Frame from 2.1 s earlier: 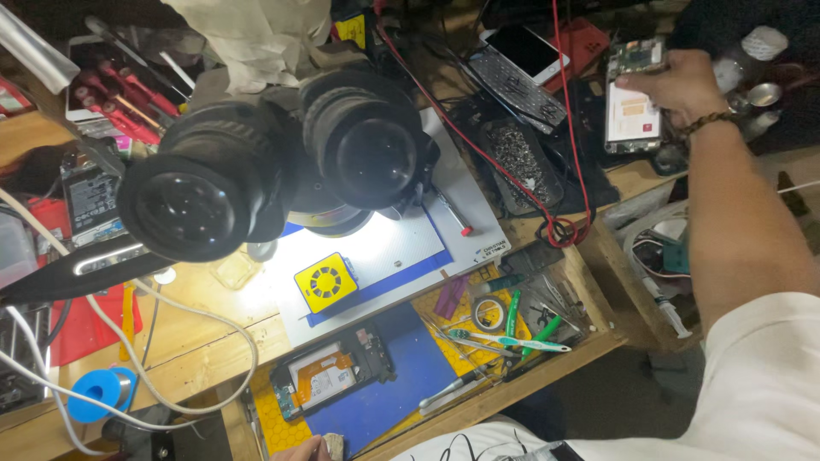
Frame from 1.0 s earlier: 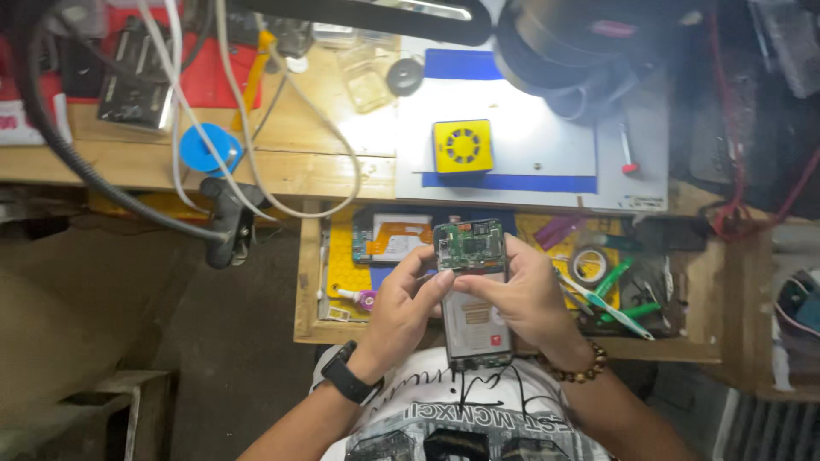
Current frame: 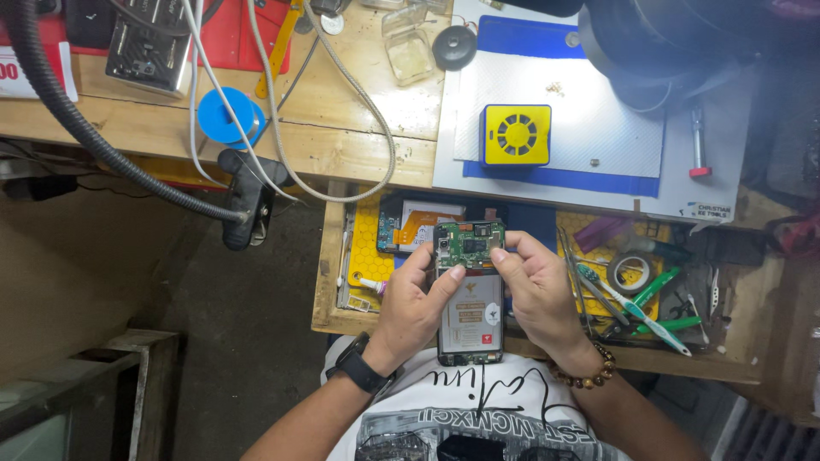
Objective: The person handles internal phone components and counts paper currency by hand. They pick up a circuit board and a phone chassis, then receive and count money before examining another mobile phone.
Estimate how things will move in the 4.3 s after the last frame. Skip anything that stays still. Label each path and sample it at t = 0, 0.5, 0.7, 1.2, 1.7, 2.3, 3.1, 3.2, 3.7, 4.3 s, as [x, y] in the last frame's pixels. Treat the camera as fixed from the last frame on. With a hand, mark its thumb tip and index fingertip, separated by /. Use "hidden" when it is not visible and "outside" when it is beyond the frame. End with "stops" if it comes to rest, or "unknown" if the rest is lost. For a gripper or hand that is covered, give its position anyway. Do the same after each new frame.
left hand: [460, 271]/[466, 245] [453, 259]/[466, 253] [452, 260]/[465, 254] [452, 260]/[465, 252] [450, 258]/[465, 251] [449, 259]/[464, 252] [451, 259]/[460, 260] stops

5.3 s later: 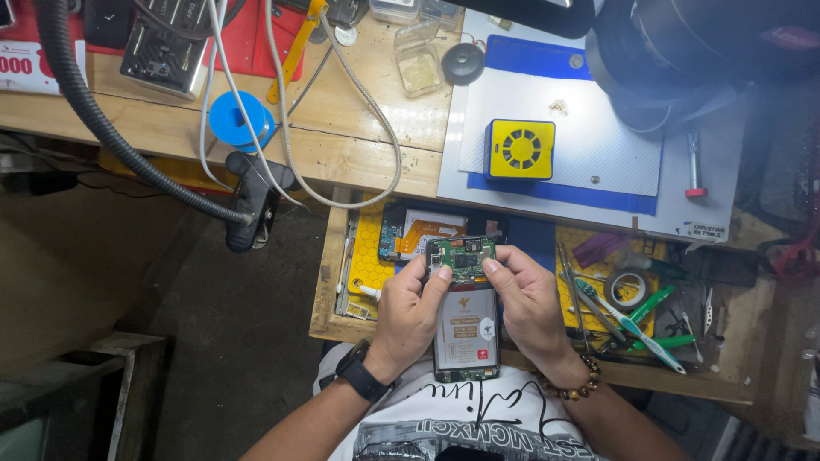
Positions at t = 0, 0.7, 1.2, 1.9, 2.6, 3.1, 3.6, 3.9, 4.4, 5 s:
right hand: [489, 264]/[471, 259] [479, 265]/[474, 264] [476, 264]/[470, 259] [477, 265]/[469, 257] [477, 265]/[470, 257] [483, 261]/[471, 266] [490, 263]/[475, 271] [477, 280]/[474, 262] [472, 278]/[472, 259] [469, 275]/[471, 257]

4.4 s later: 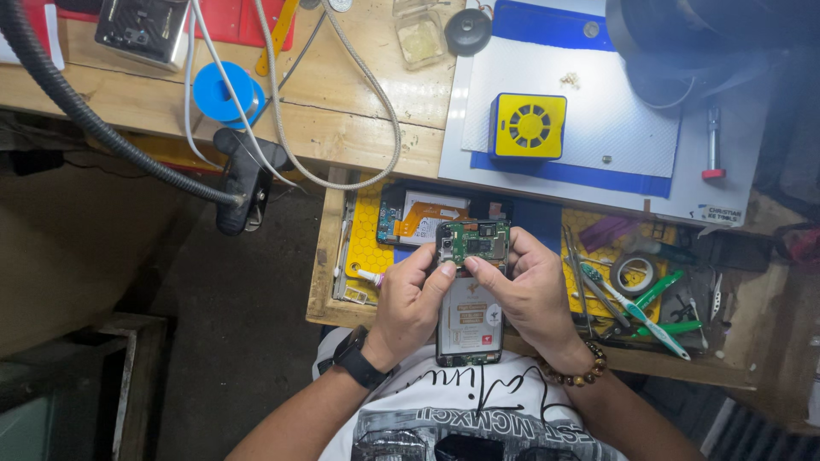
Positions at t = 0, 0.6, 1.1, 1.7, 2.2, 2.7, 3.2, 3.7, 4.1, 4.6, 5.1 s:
open phone chassis with green circuit board and battery: [471, 293] [470, 291] [470, 293] [469, 293] [470, 294] [471, 294] [470, 295] [471, 294] [470, 297] [471, 307] [473, 311]
bunch of pink and purple banknotes: hidden hidden hidden hidden hidden hidden hidden [317, 162] [317, 162] [317, 162] [286, 116]
left hand: [453, 265]/[463, 254] [456, 266]/[464, 253] [457, 266]/[462, 254] [455, 267]/[462, 254] [462, 275]/[467, 251] [461, 274]/[467, 252] [462, 274]/[467, 251] [461, 276]/[466, 254] [458, 274]/[469, 257] [461, 274]/[463, 256] [463, 278]/[459, 272]
right hand: [473, 262]/[473, 243] [470, 260]/[472, 241] [467, 262]/[469, 243] [471, 262]/[470, 243] [469, 261]/[471, 241] [469, 262]/[471, 243] [474, 260]/[471, 241] [469, 261]/[471, 242] [486, 264]/[515, 223] [372, 183]/[395, 112] [353, 183]/[352, 116]

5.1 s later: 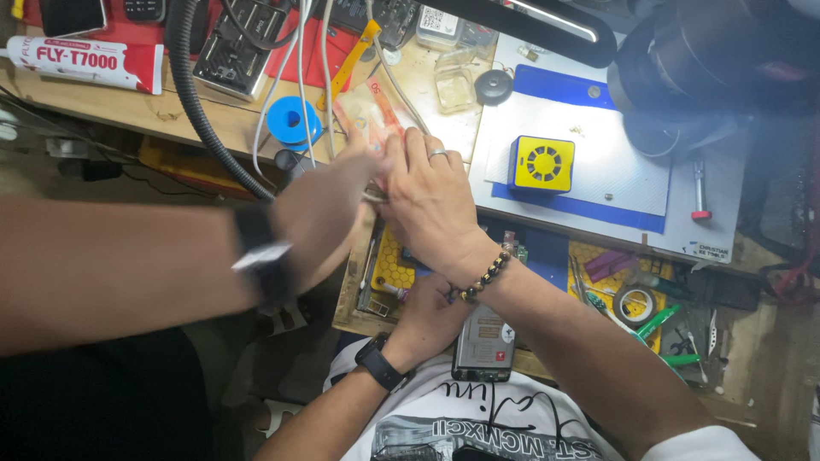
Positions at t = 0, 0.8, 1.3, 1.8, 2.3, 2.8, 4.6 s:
open phone chassis with green circuit board and battery: [488, 327] [489, 321] [494, 323] [533, 307] outside outside hidden
bunch of pink and purple banknotes: [372, 125] [370, 118] [402, 116] [695, 395] outside outside hidden
left hand: [479, 294]/[475, 291] [484, 285]/[483, 285] [475, 289]/[477, 281] [505, 281]/[513, 270] [785, 296]/[748, 286] outside [636, 410]/[648, 367]
right hand: [390, 200]/[397, 143] [384, 169]/[399, 126] [404, 151]/[409, 147] [653, 404]/[659, 387] outside/[695, 457] outside unknown

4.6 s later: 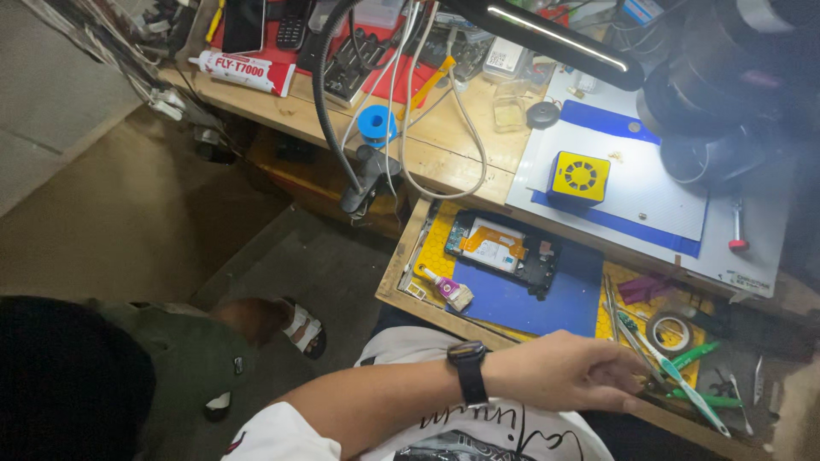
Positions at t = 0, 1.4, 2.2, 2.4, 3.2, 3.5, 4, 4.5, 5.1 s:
bunch of pink and purple banknotes: hidden [666, 366] [648, 364] [647, 365] [645, 381] [640, 373] [658, 377] [652, 370] [670, 384]
left hand: [628, 405]/[644, 373] [635, 338]/[629, 335] [636, 333]/[638, 327] [634, 334]/[638, 327] [640, 354]/[632, 336] [638, 350]/[631, 333] [659, 352]/[660, 343] [650, 353]/[657, 340] [644, 359]/[643, 358]

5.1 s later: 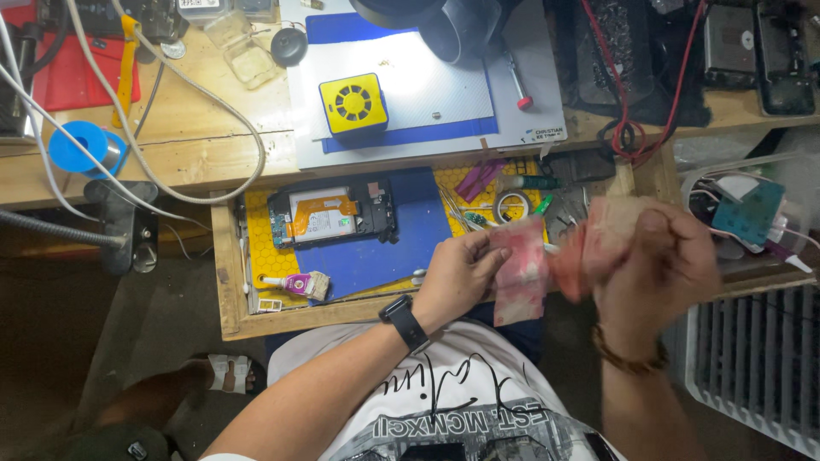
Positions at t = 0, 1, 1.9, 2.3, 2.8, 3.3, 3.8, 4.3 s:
bunch of pink and purple banknotes: [532, 266] [529, 268] [566, 333] hidden hidden hidden hidden hidden
left hand: [507, 253]/[507, 251] [516, 256]/[520, 231] [513, 304]/[510, 286] [508, 292]/[502, 282] [502, 298]/[496, 288] [500, 299]/[494, 289] [504, 307]/[499, 297] [499, 300]/[495, 288]
right hand: [628, 215]/[608, 216] [530, 270]/[529, 251] [562, 328]/[554, 308] [554, 402]/[541, 374] [518, 355]/[505, 334] [505, 342]/[494, 325] [494, 326]/[486, 311] [496, 329]/[491, 316]

